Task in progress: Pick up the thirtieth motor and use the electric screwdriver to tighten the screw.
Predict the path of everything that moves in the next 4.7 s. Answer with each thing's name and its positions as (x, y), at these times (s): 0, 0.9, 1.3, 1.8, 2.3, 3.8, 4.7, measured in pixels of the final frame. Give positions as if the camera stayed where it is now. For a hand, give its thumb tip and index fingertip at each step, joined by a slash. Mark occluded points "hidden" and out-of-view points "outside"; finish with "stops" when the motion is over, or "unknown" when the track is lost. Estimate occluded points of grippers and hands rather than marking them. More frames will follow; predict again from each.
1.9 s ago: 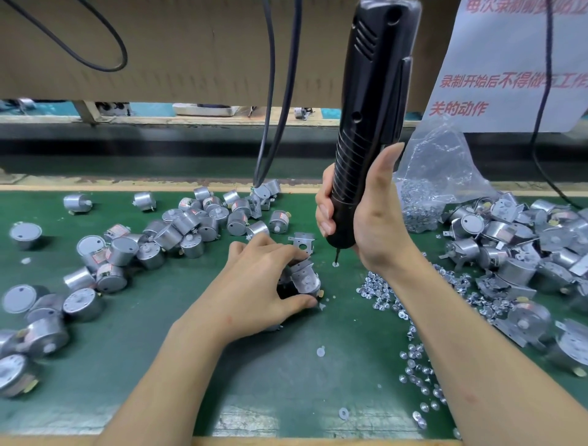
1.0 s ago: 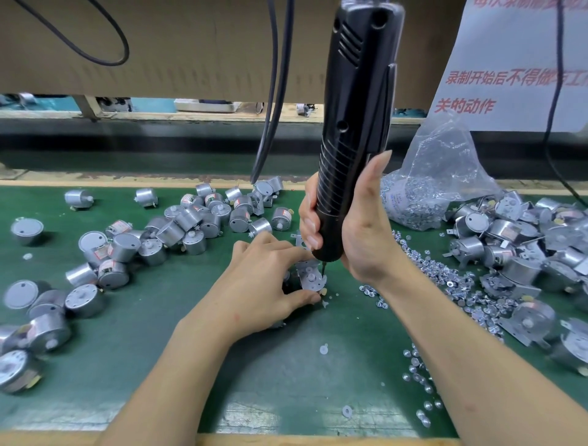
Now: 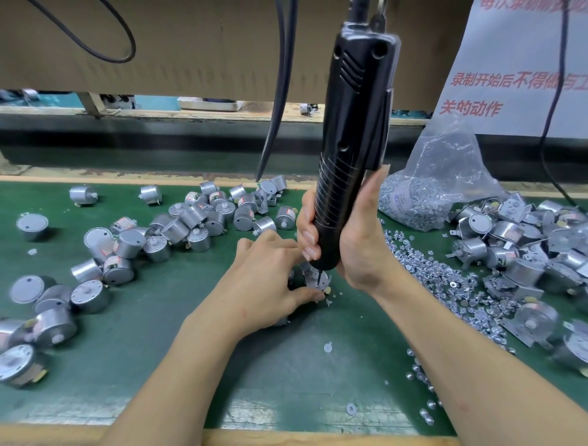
black electric screwdriver: (351, 150) (344, 158) (334, 157) (407, 130) (418, 142) (414, 145) (414, 146)
left hand: (329, 292)/(314, 273) (324, 288)/(298, 274) (324, 286)/(300, 271) (332, 284)/(319, 255) (323, 271)/(318, 259) (328, 290)/(312, 263) (329, 288)/(312, 262)
right hand: (374, 167)/(304, 222) (365, 165)/(303, 230) (352, 161)/(299, 230) (447, 133)/(366, 192) (445, 142)/(376, 184) (436, 147)/(371, 187) (436, 147)/(373, 187)

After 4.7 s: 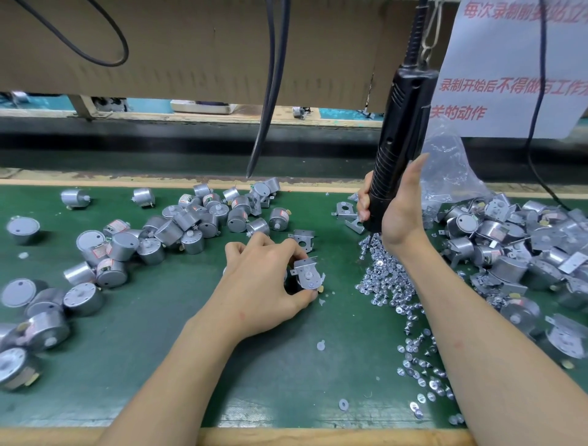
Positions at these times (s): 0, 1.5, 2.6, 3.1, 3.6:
black electric screwdriver: (401, 149) (405, 129) (343, 137) (335, 146) (326, 152)
right hand: (422, 150)/(363, 189) (430, 134)/(362, 179) (375, 144)/(303, 209) (359, 155)/(298, 214) (345, 158)/(297, 219)

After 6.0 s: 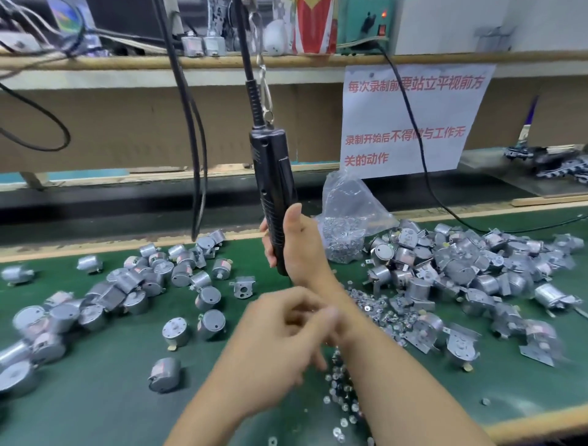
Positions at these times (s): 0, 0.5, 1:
black electric screwdriver: (277, 198) (259, 197) (284, 202)
small silver cylindrical motor: (164, 373) (161, 371) (224, 332)
left hand: (336, 308)/(337, 316) (190, 335)/(166, 331) (247, 328)/(240, 319)
right hand: (294, 198)/(262, 232) (258, 206)/(251, 236) (299, 200)/(268, 237)

